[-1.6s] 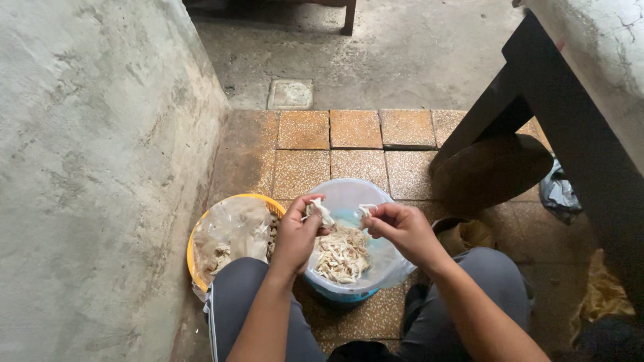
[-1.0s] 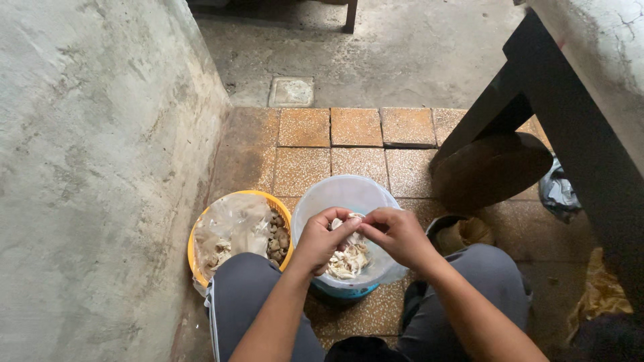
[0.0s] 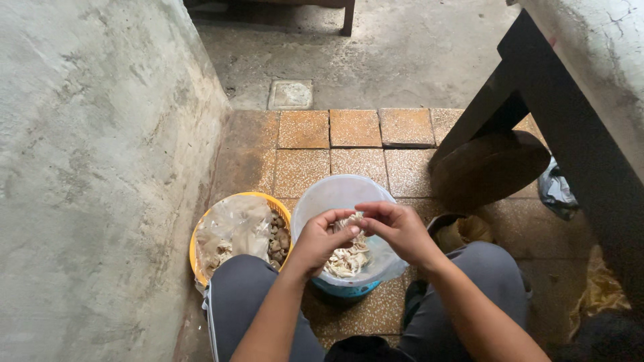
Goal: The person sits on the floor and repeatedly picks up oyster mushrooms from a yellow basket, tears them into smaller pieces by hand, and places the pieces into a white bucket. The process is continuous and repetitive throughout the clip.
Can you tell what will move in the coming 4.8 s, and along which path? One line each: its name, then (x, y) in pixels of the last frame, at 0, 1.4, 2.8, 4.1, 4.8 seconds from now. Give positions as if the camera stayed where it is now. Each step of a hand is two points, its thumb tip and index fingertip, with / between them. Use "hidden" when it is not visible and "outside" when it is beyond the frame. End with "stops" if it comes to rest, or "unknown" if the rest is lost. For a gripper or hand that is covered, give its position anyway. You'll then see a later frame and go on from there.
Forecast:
small white oyster mushroom: (351, 221) (341, 223) (334, 211) (347, 210) (349, 215)
left hand: (352, 230)/(354, 215) (350, 229)/(339, 195) (339, 212)/(339, 200) (340, 212)/(340, 205) (341, 219)/(339, 216)
right hand: (364, 223)/(357, 209) (352, 227)/(355, 225) (356, 230)/(359, 228) (367, 215)/(369, 216) (361, 223)/(360, 225)

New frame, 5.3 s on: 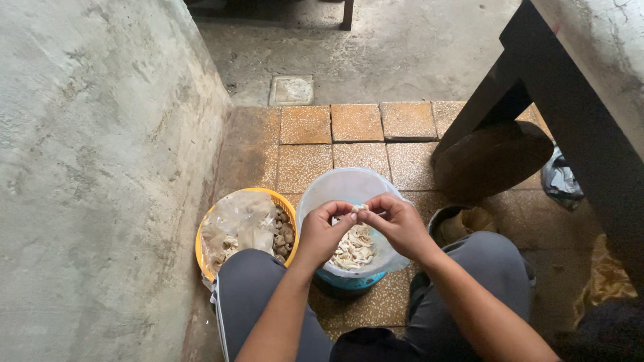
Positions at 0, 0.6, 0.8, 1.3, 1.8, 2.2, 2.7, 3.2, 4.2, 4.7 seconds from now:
small white oyster mushroom: (358, 209) (351, 206) (357, 209) (359, 207) (341, 219) (348, 213) (338, 213) (348, 210) (353, 213) hidden
left hand: (356, 216)/(355, 213) (351, 212)/(352, 204) (355, 215)/(355, 211) (358, 218)/(357, 212) (340, 213)/(339, 189) (354, 220)/(342, 189) (351, 214)/(333, 180) (353, 217)/(333, 178) (356, 220)/(354, 208) (236, 204)/(236, 197)

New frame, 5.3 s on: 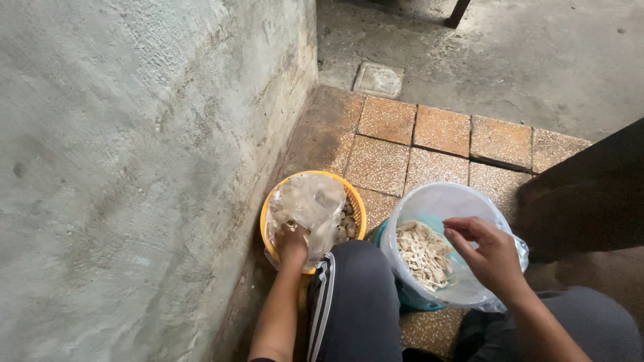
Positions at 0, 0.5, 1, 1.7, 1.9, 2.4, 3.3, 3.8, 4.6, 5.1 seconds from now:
large cream oyster mushroom clump: (290, 225) (282, 235) (421, 224) (441, 230) (438, 228) (426, 216) (432, 221) (432, 225) (423, 220) (415, 209)
left hand: (300, 234)/(298, 224) (269, 236)/(265, 227) (417, 227)/(422, 204) (431, 228)/(426, 209) (453, 239)/(448, 221) (433, 224)/(429, 211) (434, 227)/(433, 215) (438, 230)/(438, 219) (429, 223)/(426, 210) (423, 216)/(417, 200)
right hand: (449, 234)/(447, 223) (456, 234)/(454, 224) (484, 232)/(463, 224) (467, 235)/(461, 225) (472, 226)/(453, 218) (457, 235)/(452, 235) (452, 236)/(448, 232) (449, 238)/(445, 232) (442, 238)/(436, 238) (439, 248)/(440, 240)

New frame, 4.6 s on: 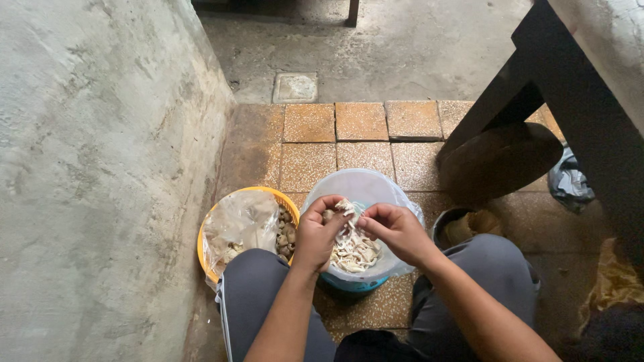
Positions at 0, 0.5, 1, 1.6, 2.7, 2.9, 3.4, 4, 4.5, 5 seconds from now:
large cream oyster mushroom clump: (341, 210) (331, 202) (333, 203) (349, 213) (347, 218) (354, 214) (338, 206) (330, 203) (354, 211) (351, 210)
left hand: (346, 212)/(343, 200) (339, 207)/(332, 193) (338, 203)/(334, 196) (349, 211)/(348, 206) (349, 216)/(354, 200) (355, 220)/(354, 195) (338, 202)/(337, 192) (341, 207)/(340, 196) (359, 216)/(359, 212) (357, 212)/(356, 207)
right hand: (361, 222)/(358, 224) (359, 233)/(362, 224) (366, 222)/(369, 225) (369, 219)/(369, 221) (372, 220)/(374, 218) (364, 219)/(359, 214) (374, 215)/(371, 211) (381, 208)/(379, 208) (376, 214)/(371, 189) (369, 213)/(369, 214)

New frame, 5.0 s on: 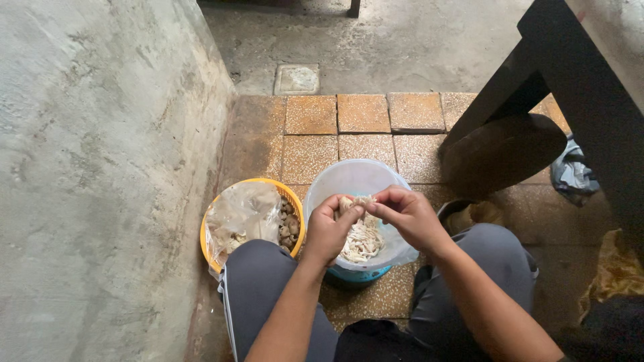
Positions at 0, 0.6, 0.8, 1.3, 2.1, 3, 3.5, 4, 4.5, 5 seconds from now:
large cream oyster mushroom clump: (353, 204) (350, 204) (340, 200) (342, 202) (352, 209) (341, 204) (355, 220) (353, 212) (350, 216) (341, 202)
left hand: (360, 206)/(358, 201) (353, 203)/(355, 200) (347, 201)/(348, 197) (352, 203)/(353, 196) (360, 208)/(353, 197) (349, 199)/(348, 189) (365, 214)/(371, 209) (360, 209)/(364, 206) (361, 218)/(363, 196) (352, 203)/(342, 183)

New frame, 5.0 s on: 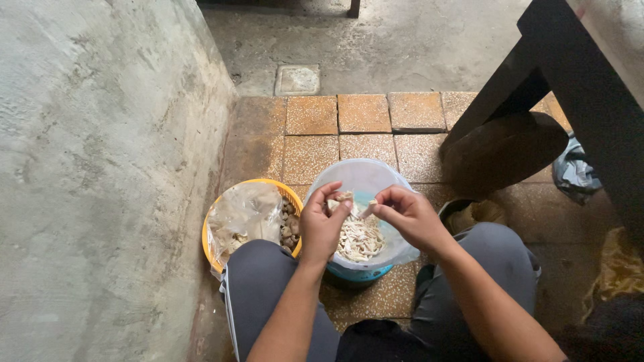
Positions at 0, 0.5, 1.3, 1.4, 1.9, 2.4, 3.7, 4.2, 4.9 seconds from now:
large cream oyster mushroom clump: (340, 202) (357, 211) (335, 203) (337, 204) (355, 214) (353, 215) (350, 211) (357, 206) (360, 204)
left hand: (352, 203)/(341, 183) (367, 215)/(361, 189) (348, 202)/(332, 179) (352, 205)/(334, 178) (370, 218)/(359, 187) (365, 215)/(362, 192) (361, 213)/(344, 179) (357, 208)/(343, 179) (358, 206)/(344, 183)
right hand: (376, 208)/(375, 207) (377, 211)/(379, 210) (382, 203)/(380, 203) (386, 197)/(383, 196) (382, 202)/(386, 200) (372, 215)/(374, 214) (368, 217)/(372, 213) (371, 206)/(372, 203) (370, 206)/(370, 205)

